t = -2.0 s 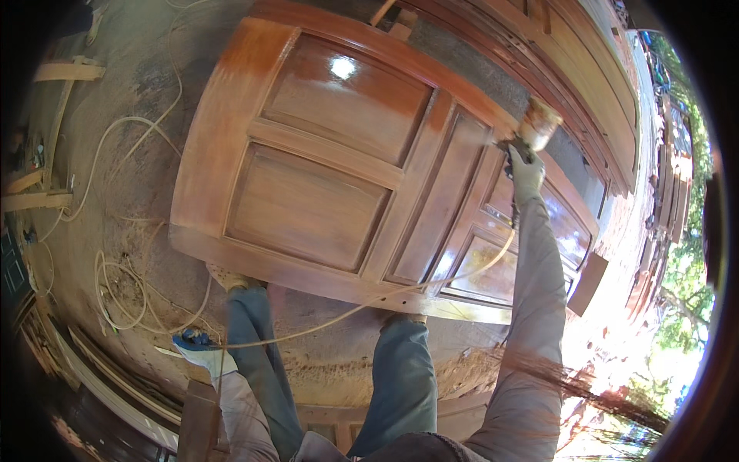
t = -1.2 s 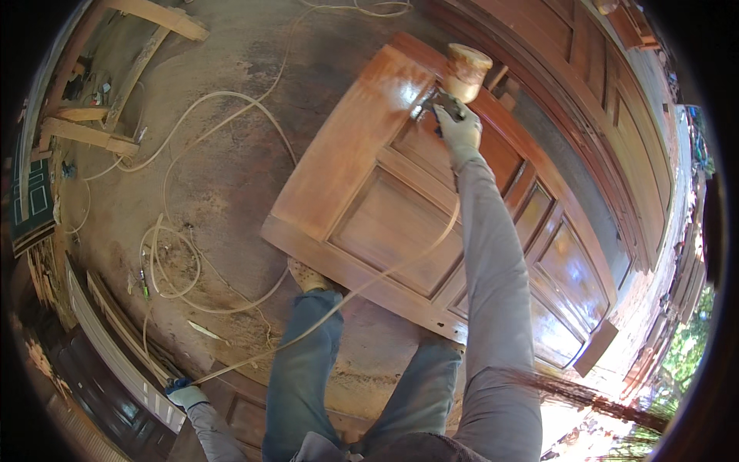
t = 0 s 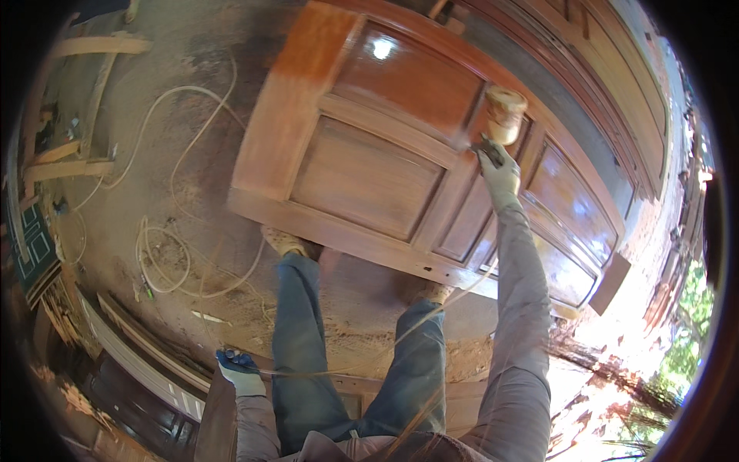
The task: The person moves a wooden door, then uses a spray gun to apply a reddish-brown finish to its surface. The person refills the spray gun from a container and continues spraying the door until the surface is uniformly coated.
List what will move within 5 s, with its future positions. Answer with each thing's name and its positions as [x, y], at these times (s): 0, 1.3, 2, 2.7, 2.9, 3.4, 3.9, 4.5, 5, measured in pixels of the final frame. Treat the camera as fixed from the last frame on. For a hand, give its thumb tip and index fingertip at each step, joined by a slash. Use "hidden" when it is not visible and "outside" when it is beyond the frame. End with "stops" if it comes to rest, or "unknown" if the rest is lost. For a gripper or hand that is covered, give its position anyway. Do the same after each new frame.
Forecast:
spray gun with paint cup: [498, 134] [546, 226] [343, 137] [527, 260] [464, 221] [314, 169] [525, 277] [349, 208] [374, 254]
beige air hose: [335, 374] [338, 378] [253, 391] [307, 391] [272, 394] [241, 391] [297, 390] [244, 399] [255, 402]
left hand: [215, 348]/[222, 350] [231, 352]/[237, 352] [152, 367]/[155, 366] [203, 357]/[209, 358] [181, 362]/[186, 363] [158, 363]/[162, 363] [205, 362]/[210, 362] [168, 374]/[173, 375] [172, 367]/[177, 367]
right hand: [480, 151]/[487, 140] [529, 236]/[536, 227] [325, 160]/[335, 150] [509, 271]/[517, 262] [444, 239]/[455, 227] [300, 192]/[308, 178] [503, 288]/[512, 280] [329, 231]/[336, 216] [356, 278]/[367, 263]

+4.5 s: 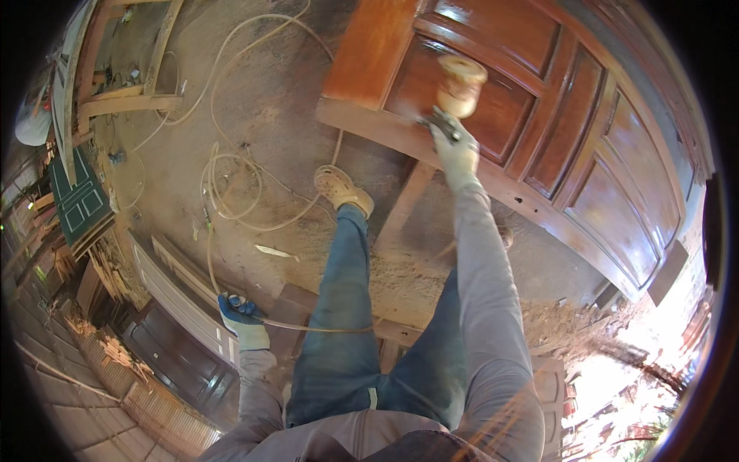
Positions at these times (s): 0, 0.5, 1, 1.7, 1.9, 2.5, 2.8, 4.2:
spray gun with paint cup: [454, 106] [476, 161] [597, 265] [532, 190] [589, 265] [653, 185] [651, 137] [552, 83]
beige air hose: [306, 329] [320, 332] [367, 331] [323, 326] [337, 323] [406, 283] [401, 281] [352, 312]
left hand: [219, 293]/[225, 295] [226, 283]/[232, 283] [267, 265]/[276, 269] [228, 260]/[235, 258] [255, 243]/[264, 244] [284, 255]/[298, 267] [294, 263]/[301, 269] [242, 276]/[250, 280]
right hand: [434, 127]/[439, 116] [457, 185]/[467, 172] [576, 269]/[587, 265] [512, 195]/[520, 187] [574, 258]/[577, 255] [645, 170]/[643, 168] [648, 125]/[646, 125] [533, 97]/[536, 88]

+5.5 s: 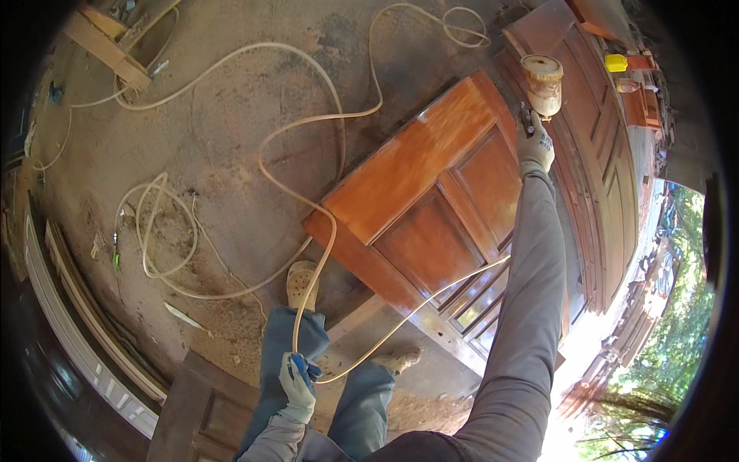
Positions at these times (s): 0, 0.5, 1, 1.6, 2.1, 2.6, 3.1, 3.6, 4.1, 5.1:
spray gun with paint cup: [539, 104] [465, 340] hidden hidden hidden hidden hidden hidden hidden hidden
beige air hose: [298, 323] [334, 276] [258, 214] [196, 54] [405, 86] outside [400, 29] [441, 7] [447, 22] outside
left hand: [293, 359]/[303, 361] [322, 356]/[327, 351] [237, 397]/[225, 381] unknown
right hand: [517, 123]/[530, 112] [438, 360]/[441, 338] outside/[430, 448] unknown

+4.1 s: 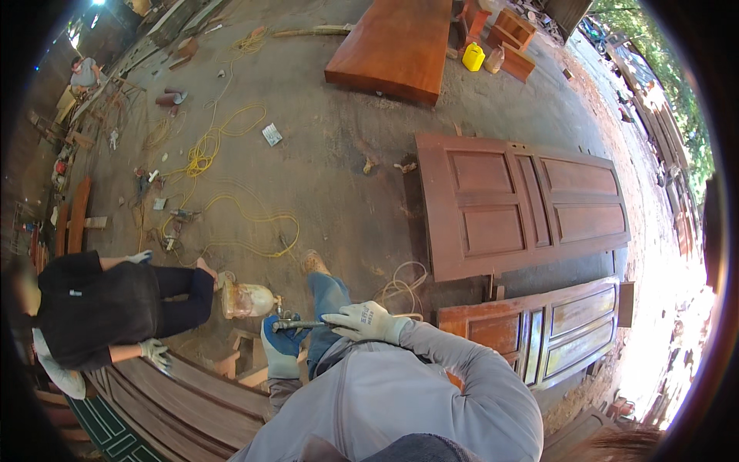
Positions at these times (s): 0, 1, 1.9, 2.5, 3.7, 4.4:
spray gun with paint cup: [266, 306] [295, 59] [319, 2] [323, 18] [341, 80] [339, 76]
beige air hose: [404, 314] [364, 212] [339, 176] [387, 267] stops
left hand: [270, 318]/[279, 315] [279, 88]/[286, 94] [314, 15]/[317, 21] [316, 52]/[314, 53] [336, 101]/[336, 105] [302, 85]/[299, 88]
right hand: [338, 333]/[324, 319] [305, 107]/[311, 106] [323, 48]/[329, 53] [343, 129]/[347, 139] [306, 108]/[315, 114] [332, 105]/[336, 114]

